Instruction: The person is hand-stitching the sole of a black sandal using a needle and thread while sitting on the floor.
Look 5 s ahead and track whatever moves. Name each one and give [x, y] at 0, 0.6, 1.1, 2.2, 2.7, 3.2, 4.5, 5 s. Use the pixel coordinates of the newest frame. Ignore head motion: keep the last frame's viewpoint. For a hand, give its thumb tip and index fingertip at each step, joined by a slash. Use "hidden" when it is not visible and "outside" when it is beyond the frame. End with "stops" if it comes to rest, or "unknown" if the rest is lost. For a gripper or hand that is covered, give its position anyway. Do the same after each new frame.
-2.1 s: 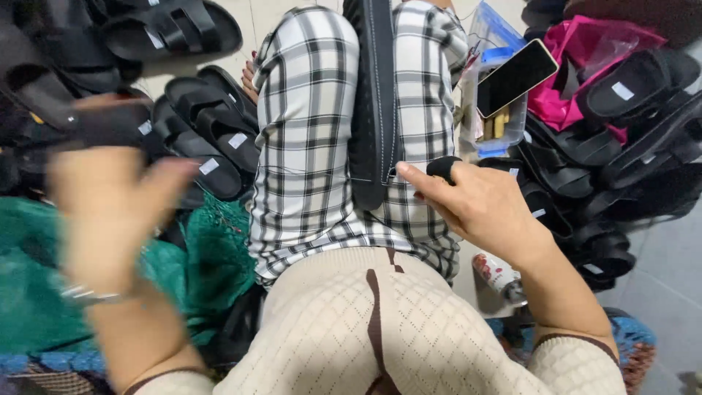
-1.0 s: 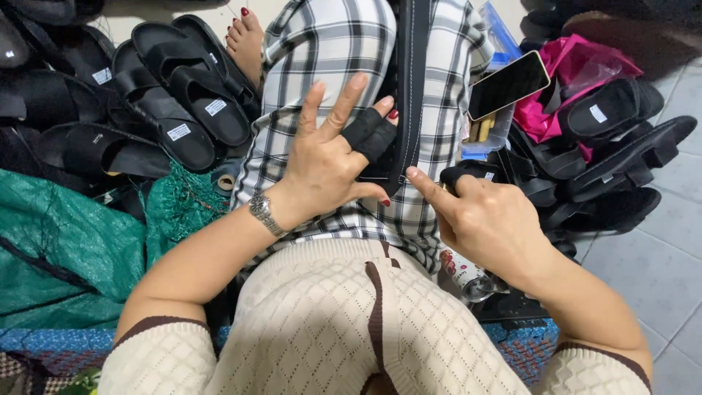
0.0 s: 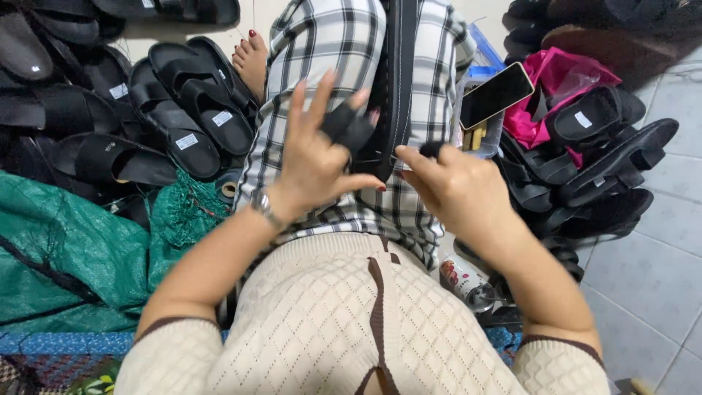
black sandal with white stitching: [396, 77] [400, 88] [395, 94] stops
wooden-handled stitching awl: [417, 167] [415, 177] hidden hidden hidden [473, 160] [450, 146] [448, 142]
left hand: [379, 177]/[362, 145] [373, 183]/[371, 168] [379, 196]/[359, 152] [320, 173]/[323, 162] [309, 163]/[303, 134] [372, 192]/[368, 138] [397, 188]/[358, 179] [394, 183]/[357, 172]
right hand: [412, 168]/[411, 147] [414, 180]/[410, 168] [464, 227]/[447, 193] [542, 187]/[544, 178] [551, 169]/[565, 152] [444, 152]/[447, 125] [424, 138]/[424, 122] [426, 139]/[421, 119]

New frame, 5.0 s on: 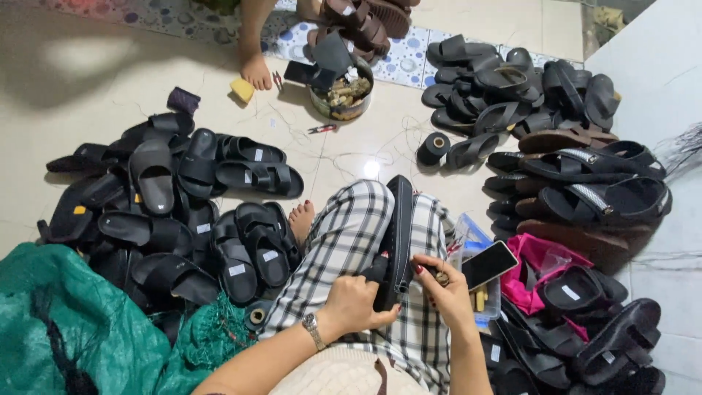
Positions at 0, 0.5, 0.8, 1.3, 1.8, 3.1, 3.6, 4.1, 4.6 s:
black sandal with white stitching: [396, 241] [398, 240] [398, 244] [408, 233] stops
wooden-handled stitching awl: [439, 275] [440, 277] [445, 281] [447, 317] [456, 310] hidden [437, 302] [432, 297] [422, 301]
thin stitching thread: hidden hidden hidden [395, 298] [407, 291] [395, 303] [386, 301] [384, 297] hidden
left hand: [397, 304]/[369, 293] [398, 307]/[368, 297] [402, 316]/[370, 303] [381, 317]/[359, 305] [395, 295]/[388, 290] [249, 287]/[224, 283] [382, 328]/[395, 253] [391, 318]/[392, 258] [392, 311]/[386, 272]
right hand: [421, 271]/[418, 257] [419, 270]/[419, 259] [424, 272]/[422, 262] [422, 329]/[423, 290] [445, 309]/[435, 320] [495, 300]/[490, 271] [434, 313]/[411, 290] [438, 311]/[410, 285] [428, 313]/[406, 290]

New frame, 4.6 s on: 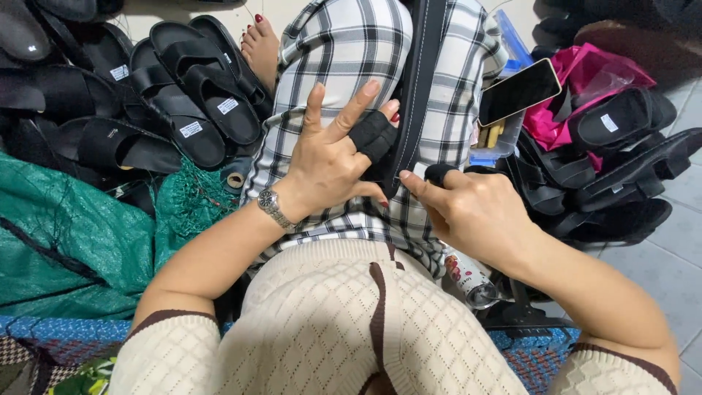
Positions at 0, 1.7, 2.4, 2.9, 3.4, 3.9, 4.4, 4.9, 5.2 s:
wooden-handled stitching awl: [430, 187] [447, 207] [452, 202] [456, 199] [494, 160] [460, 178] [449, 184] [442, 187] [430, 189]
thin stitching thread: hidden [392, 189] [393, 174] [402, 182] [404, 180] [380, 180] stops
left hand: [389, 193]/[383, 142] [396, 207]/[381, 150] [316, 168]/[313, 158] [364, 215]/[333, 214] [378, 209]/[338, 215] [231, 121]/[202, 101] [383, 211]/[398, 119] [399, 202]/[392, 127] [402, 203]/[393, 129]
right hand: [436, 201]/[409, 173] [421, 210]/[426, 198] [572, 182]/[597, 186] [426, 199]/[428, 173] [470, 142]/[455, 150] [459, 194]/[444, 156] [441, 193]/[418, 170] [445, 207]/[414, 170] [431, 201]/[409, 173]

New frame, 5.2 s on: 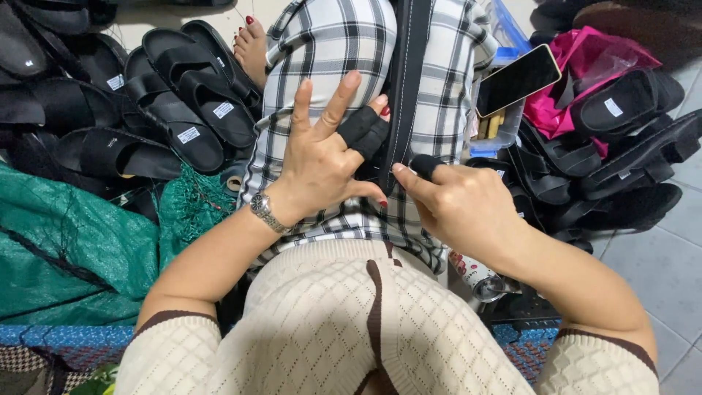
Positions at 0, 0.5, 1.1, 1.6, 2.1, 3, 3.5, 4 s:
black sandal with white stitching: [406, 86] [393, 79] [396, 84] [402, 82] [399, 79] [399, 79] [399, 79] [402, 86]
wooden-handled stitching awl: [422, 181] [413, 178] [473, 217] [452, 217] [665, 173] [472, 128] [441, 174] [441, 172]
thin stitching thread: [374, 176] [379, 171] [372, 175] [382, 175] [384, 166] [396, 175] [378, 173] [376, 176]
left hand: [395, 196]/[383, 122] [354, 204]/[364, 190] [375, 205]/[352, 151] [396, 197]/[379, 137] [228, 133]/[212, 149] [370, 213]/[340, 223] [293, 148]/[272, 70] [383, 204]/[385, 114]
right hand: [424, 193]/[401, 166] [414, 185]/[410, 172] [456, 229]/[450, 186] [441, 216]/[441, 213] [648, 144]/[657, 136] [448, 112]/[442, 127] [438, 187]/[420, 158] [435, 185]/[408, 163]

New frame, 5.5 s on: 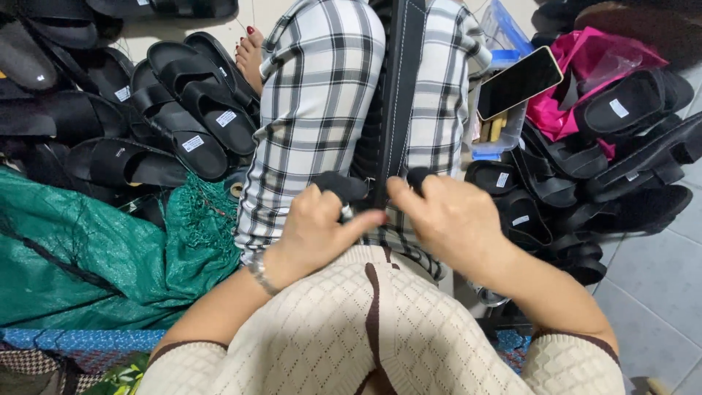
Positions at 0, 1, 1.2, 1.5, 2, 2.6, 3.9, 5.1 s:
wooden-handled stitching awl: [411, 192] [438, 212] [433, 187] [684, 170] [474, 202] [493, 132] [433, 185] [428, 200]
thin stitching thread: [370, 181] [394, 196] [385, 189] [381, 182] [382, 191] [372, 189] hidden hidden
left hand: [376, 212]/[361, 194] [397, 219]/[384, 153] [370, 206]/[364, 167] [216, 137]/[194, 120] [352, 255]/[363, 239] [298, 216]/[294, 239] [389, 209]/[382, 134] [395, 209]/[367, 187]
right hand: [414, 193]/[396, 179] [441, 224]/[440, 208] [434, 181]/[424, 168] [661, 146]/[674, 129] [442, 203]/[439, 209] [465, 131]/[470, 123] [442, 207]/[403, 172] [438, 206]/[409, 186]

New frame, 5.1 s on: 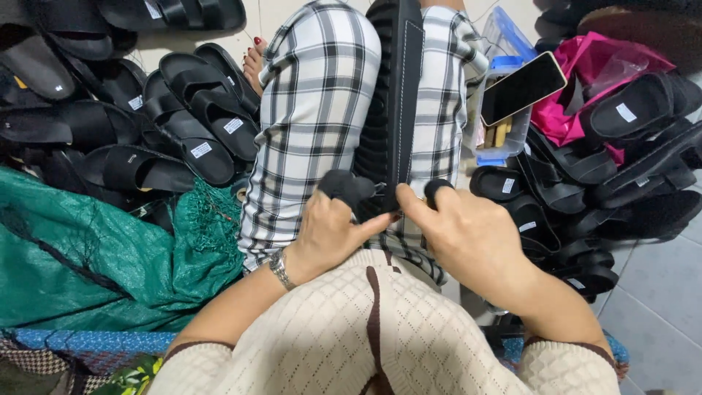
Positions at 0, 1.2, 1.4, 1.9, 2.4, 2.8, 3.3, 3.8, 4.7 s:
wooden-handled stitching awl: [424, 202] [612, 156] [473, 176] [480, 169] [457, 178] [441, 184] [434, 183] [435, 170] [414, 188]
thin stitching thread: hidden [370, 179] [366, 175] [386, 185] [379, 189] [377, 188] [369, 188] [371, 181] [374, 177]
left hand: [393, 211]/[364, 189] [230, 151]/[222, 135] [291, 167]/[270, 167] [372, 200]/[334, 194] [206, 136]/[194, 156] [374, 220]/[382, 122] [388, 215]/[386, 125] [385, 207]/[378, 124] [388, 210]/[344, 211]
right hand: [435, 208]/[405, 187] [595, 126]/[593, 112] [469, 167]/[466, 139] [455, 165]/[443, 171] [486, 156]/[479, 127] [436, 199]/[408, 172] [441, 200]/[404, 170] [429, 179]/[407, 160] [423, 192]/[395, 173]

